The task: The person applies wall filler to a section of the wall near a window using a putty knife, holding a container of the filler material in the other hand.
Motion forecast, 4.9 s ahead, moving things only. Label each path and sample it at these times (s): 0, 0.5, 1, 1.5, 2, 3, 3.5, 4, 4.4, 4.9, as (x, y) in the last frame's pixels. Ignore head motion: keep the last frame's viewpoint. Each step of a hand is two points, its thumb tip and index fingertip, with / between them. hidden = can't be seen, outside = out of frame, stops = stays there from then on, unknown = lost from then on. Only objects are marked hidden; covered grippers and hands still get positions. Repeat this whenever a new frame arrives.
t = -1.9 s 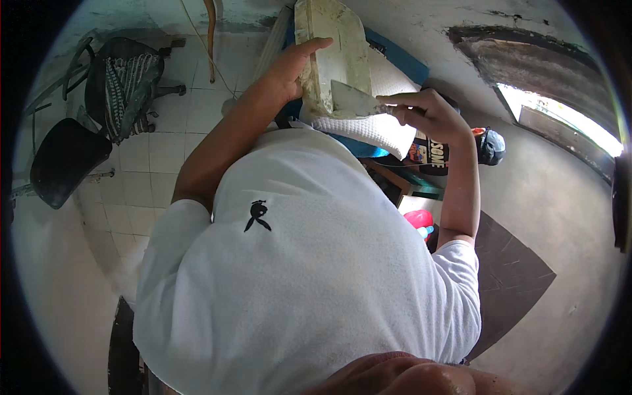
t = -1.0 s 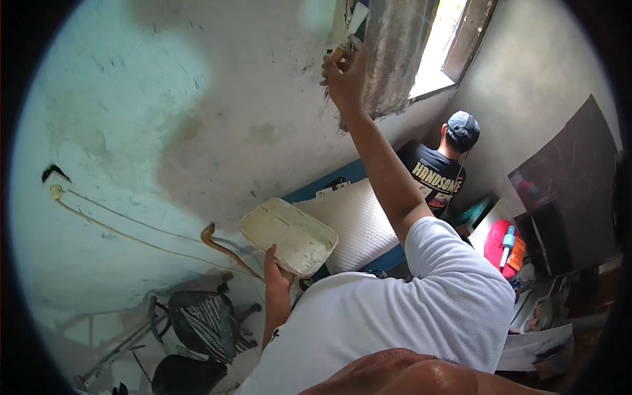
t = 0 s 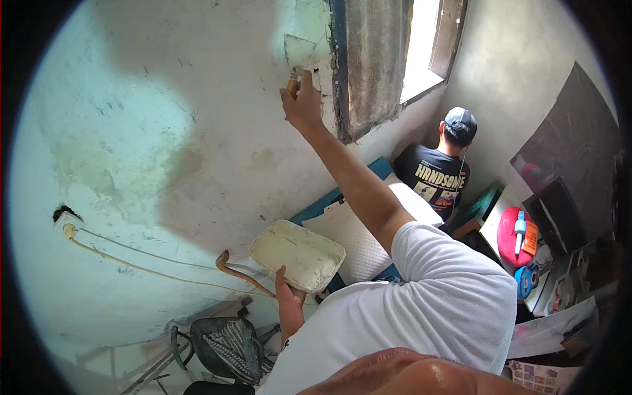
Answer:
wooden-handled putty knife: (297, 67) (325, 36) (313, 51) (328, 75) (342, 58) (342, 56) (343, 62) (316, 68) (322, 96) (310, 46)
right hand: (287, 89)/(297, 73) (325, 62)/(332, 39) (314, 72)/(315, 54) (327, 95)/(328, 73) (339, 71)/(338, 67) (344, 66)/(342, 68) (344, 81)/(346, 64) (317, 89)/(315, 67) (327, 113)/(323, 92) (309, 69)/(310, 47)

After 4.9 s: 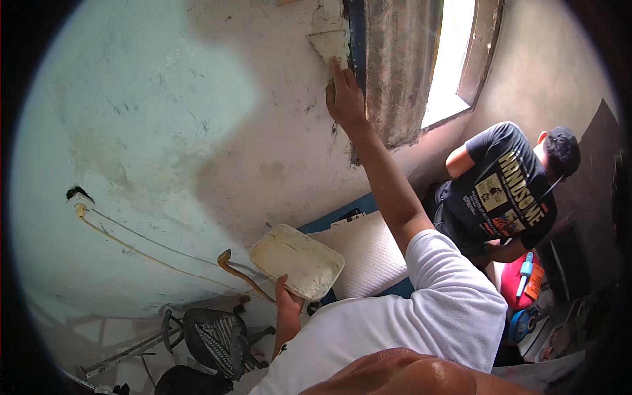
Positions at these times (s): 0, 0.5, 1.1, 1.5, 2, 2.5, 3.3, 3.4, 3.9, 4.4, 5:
cream plastic filler tray: (296, 262) (298, 262) (298, 261) (300, 262) (287, 270) (288, 282) (222, 301) (220, 304) (218, 324) (215, 316) (259, 289)
wooden-handled putty knife: (334, 59) (340, 92) (338, 89) (339, 112) (326, 98) (319, 67) (310, 311) (315, 310) (320, 297) (344, 283) (337, 99)
left hand: (286, 276)/(290, 267) (286, 276)/(290, 266) (288, 275)/(291, 266) (289, 277)/(293, 267) (280, 288)/(281, 274) (279, 300)/(281, 286) (218, 327)/(216, 304) (213, 328)/(210, 304) (212, 349)/(206, 321) (215, 347)/(210, 323) (253, 314)/(252, 295)
right hand: (332, 83)/(334, 60) (342, 112)/(343, 89) (345, 109)/(344, 88) (351, 121)/(345, 119) (334, 109)/(330, 116) (332, 77)/(327, 91) (335, 318)/(314, 315) (341, 316)/(320, 314) (340, 303)/(324, 298) (361, 287)/(348, 278) (336, 126)/(337, 101)

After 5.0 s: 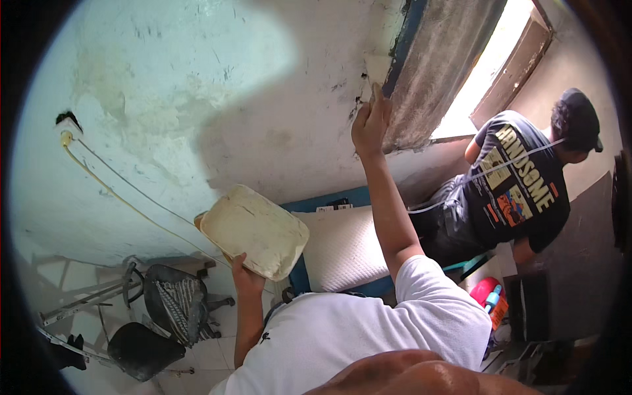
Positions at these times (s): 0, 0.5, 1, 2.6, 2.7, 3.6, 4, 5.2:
cream plastic filler tray: (255, 232) (265, 222) (269, 224) (227, 213) (226, 214) (241, 233) (264, 244) (264, 264)
wooden-handled putty knife: (375, 84) (357, 112) (359, 106) (278, 223) (276, 224) (288, 231) (382, 132) (405, 65)
left hand: (245, 255)/(245, 238) (253, 242)/(254, 228) (257, 243)/(258, 229) (220, 232)/(217, 214) (220, 232)/(216, 214) (235, 246)/(235, 237) (257, 263)/(254, 251) (264, 282)/(259, 266)
right hand: (368, 105)/(375, 86) (353, 127)/(358, 110) (357, 124)/(359, 106) (293, 228)/(286, 217) (291, 230)/(283, 220) (308, 233)/(297, 228) (378, 156)/(380, 136) (404, 86)/(406, 76)

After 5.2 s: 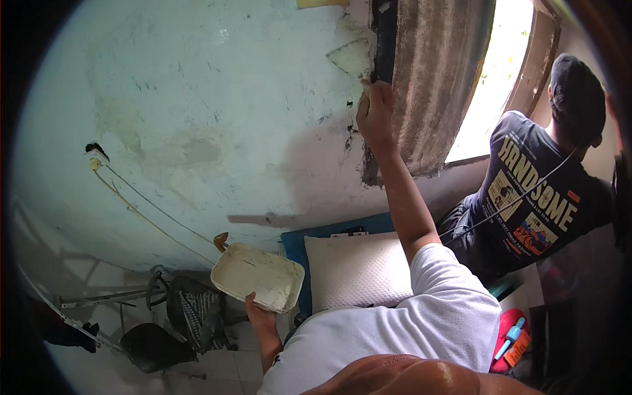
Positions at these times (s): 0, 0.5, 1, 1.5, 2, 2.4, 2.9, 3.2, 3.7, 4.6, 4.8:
cream plastic filler tray: (258, 277) (261, 277) (263, 278) (266, 277) (267, 279) (269, 280) (269, 284) (268, 289) (268, 291) (229, 271) (239, 268)
wooden-handled putty knife: (361, 75) (370, 70) (357, 78) (357, 66) (347, 107) (356, 78) (359, 98) (364, 90) (365, 160) (329, 258) (299, 282)
left hand: (253, 293)/(254, 281) (256, 292)/(258, 281) (257, 293)/(259, 282) (259, 293)/(261, 282) (260, 297)/(262, 284) (262, 297)/(263, 285) (262, 301)/(266, 288) (261, 307)/(266, 293) (263, 310)/(266, 296) (216, 291)/(215, 271) (222, 289)/(225, 272)
right hand: (367, 96)/(363, 84) (375, 99)/(375, 76) (359, 106)/(357, 82) (357, 96)/(357, 71) (352, 136)/(351, 111) (355, 106)/(357, 82) (359, 130)/(361, 105) (363, 116)/(365, 91) (365, 185)/(367, 167) (343, 269)/(333, 264) (321, 281)/(305, 278)

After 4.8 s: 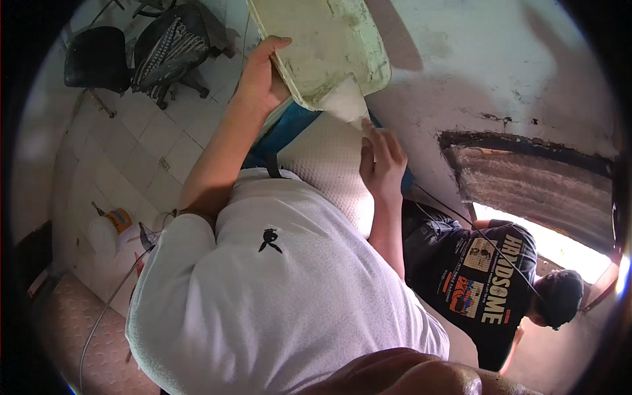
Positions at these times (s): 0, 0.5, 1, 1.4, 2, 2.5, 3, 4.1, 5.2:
cream plastic filler tray: (323, 44) (319, 51) (323, 71) (294, 60) (298, 79) (299, 73) hidden (317, 77) (308, 83)
wooden-handled putty knife: (355, 117) (397, 118) (347, 128) (356, 122) (503, 134) (531, 112) (524, 108) (535, 117) (534, 132)
left hand: (286, 41)/(300, 31) (292, 46)/(299, 29) (320, 76)/(311, 53) (302, 72)/(293, 56) (288, 82)/(285, 72) (289, 74)/(288, 68) unknown
right hand: (370, 139)/(367, 123) (399, 142)/(399, 130) (367, 143)/(361, 127) (373, 145)/(363, 129) (484, 144)/(498, 139) (521, 127)/(531, 119) (514, 121)/(523, 114) (515, 119)/(535, 119) (508, 138)/(531, 137)

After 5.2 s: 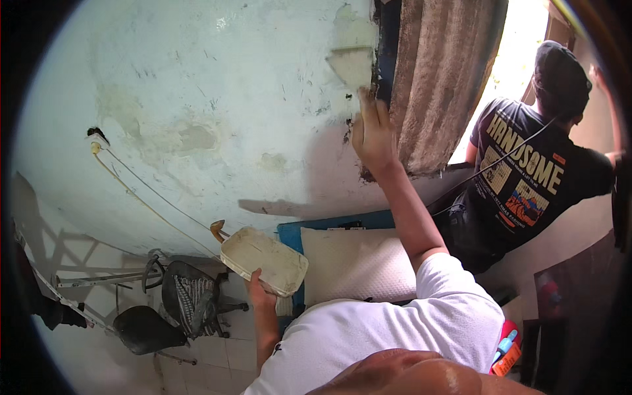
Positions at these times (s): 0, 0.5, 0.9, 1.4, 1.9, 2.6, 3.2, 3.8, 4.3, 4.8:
cream plastic filler tray: (264, 261) (266, 261) (264, 257) (257, 260) (255, 263) (271, 247) (275, 259) (277, 259) (279, 259) (278, 264)
wooden-handled putty knife: (359, 83) (363, 60) (359, 60) (357, 70) (350, 94) (379, 116) (363, 107) (365, 88) (353, 144) (377, 96)
right hand: (362, 118)/(363, 89) (362, 85)/(366, 62) (358, 81)/(362, 61) (353, 89)/(360, 77) (351, 119)/(359, 103) (377, 142)/(382, 119) (358, 132)/(363, 108) (363, 113)/(368, 87) (354, 169)/(355, 145) (377, 123)/(381, 97)

